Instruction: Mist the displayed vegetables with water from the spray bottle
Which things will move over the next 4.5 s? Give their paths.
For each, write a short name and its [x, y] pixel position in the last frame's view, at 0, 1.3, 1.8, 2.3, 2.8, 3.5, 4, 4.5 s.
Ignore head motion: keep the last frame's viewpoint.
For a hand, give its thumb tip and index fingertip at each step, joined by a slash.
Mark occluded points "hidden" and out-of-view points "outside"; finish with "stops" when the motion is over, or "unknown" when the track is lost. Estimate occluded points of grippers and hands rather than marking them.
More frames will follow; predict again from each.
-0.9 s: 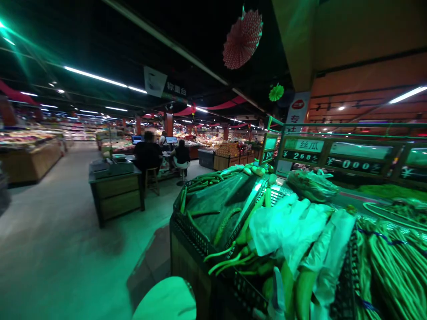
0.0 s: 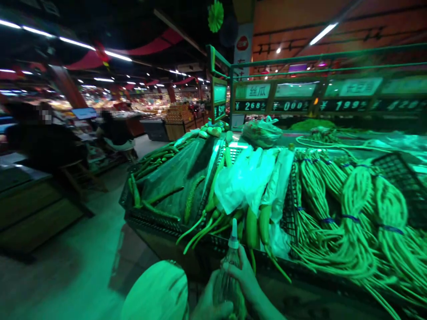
clear plastic spray bottle: [230, 280] [224, 255] [268, 249] [220, 231] [261, 232] [238, 240] [250, 248] [282, 252]
left hand: [234, 287]/[237, 273] [220, 264]/[215, 245] [269, 271]/[258, 240] [247, 204]/[244, 197] [263, 252]/[250, 226] [245, 259]/[227, 238] [259, 279]/[242, 243] [293, 298]/[267, 239]
right hand: [225, 265]/[231, 245] [219, 234]/[223, 216] [269, 225]/[273, 216] [210, 215]/[213, 201] [259, 211]/[262, 200] [228, 226]/[229, 205] [241, 228]/[244, 212] [277, 232]/[283, 215]

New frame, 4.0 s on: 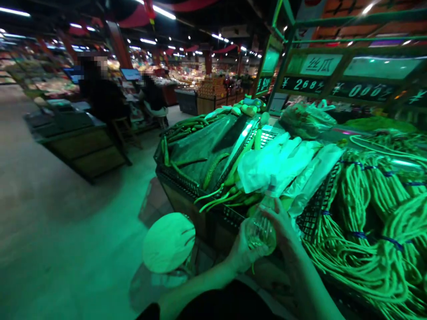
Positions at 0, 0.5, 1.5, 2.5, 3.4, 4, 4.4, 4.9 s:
clear plastic spray bottle: [263, 226] [295, 241] [309, 234] [306, 232] outside outside outside outside
left hand: [266, 252]/[255, 220] [294, 280]/[280, 226] [276, 228]/[283, 227] [275, 227]/[283, 227] [330, 251]/[322, 251] [320, 241]/[311, 239] stops
right hand: [260, 206]/[265, 195] [297, 221]/[307, 209] [307, 220]/[323, 212] [302, 218]/[322, 211] outside/[408, 314] outside outside outside

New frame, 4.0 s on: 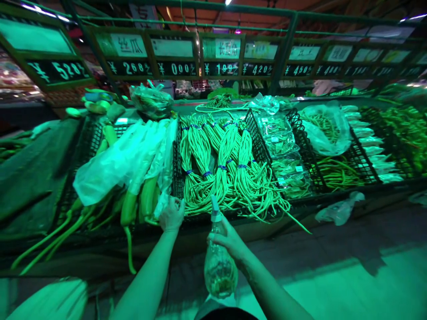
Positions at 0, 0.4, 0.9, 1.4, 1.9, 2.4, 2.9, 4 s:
clear plastic spray bottle: [220, 259] [233, 251] [248, 239] [216, 236] [243, 227] [210, 211] [230, 197] [241, 200]
right hand: [209, 235]/[212, 219] [224, 227]/[226, 215] [244, 213]/[245, 204] [204, 216]/[207, 203] [239, 201]/[240, 194] [200, 191]/[204, 181] [225, 176]/[228, 172] [237, 182]/[241, 176]

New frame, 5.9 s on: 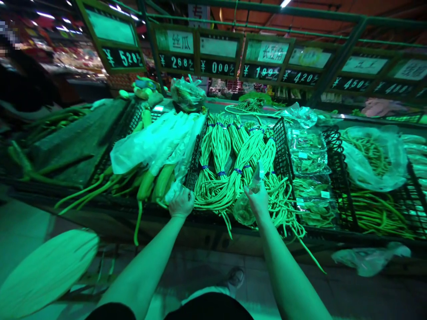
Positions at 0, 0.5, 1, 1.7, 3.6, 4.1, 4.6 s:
left hand: [190, 192]/[189, 196] [190, 192]/[189, 196] [190, 192]/[189, 196] [190, 192]/[188, 196] [190, 197]/[191, 198] [192, 198]/[192, 197] [190, 201]/[191, 198]

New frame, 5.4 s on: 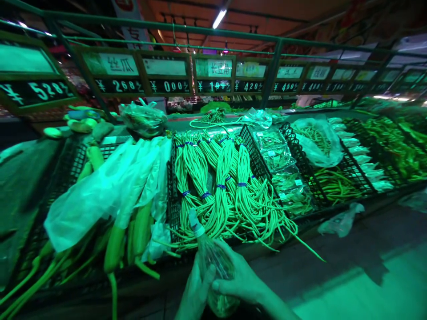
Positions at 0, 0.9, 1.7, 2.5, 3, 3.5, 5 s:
clear plastic spray bottle: [216, 271] [232, 279] [228, 267] [365, 260] [360, 238] [361, 212] [411, 195]
left hand: [209, 263]/[206, 246] [230, 243]/[225, 239] [225, 236]/[217, 233] [364, 231]/[338, 229] [361, 219]/[333, 219] [357, 186]/[337, 188] [406, 171]/[380, 174]
right hand: [213, 293]/[211, 243] [234, 289]/[230, 246] [232, 289]/[223, 241] unknown

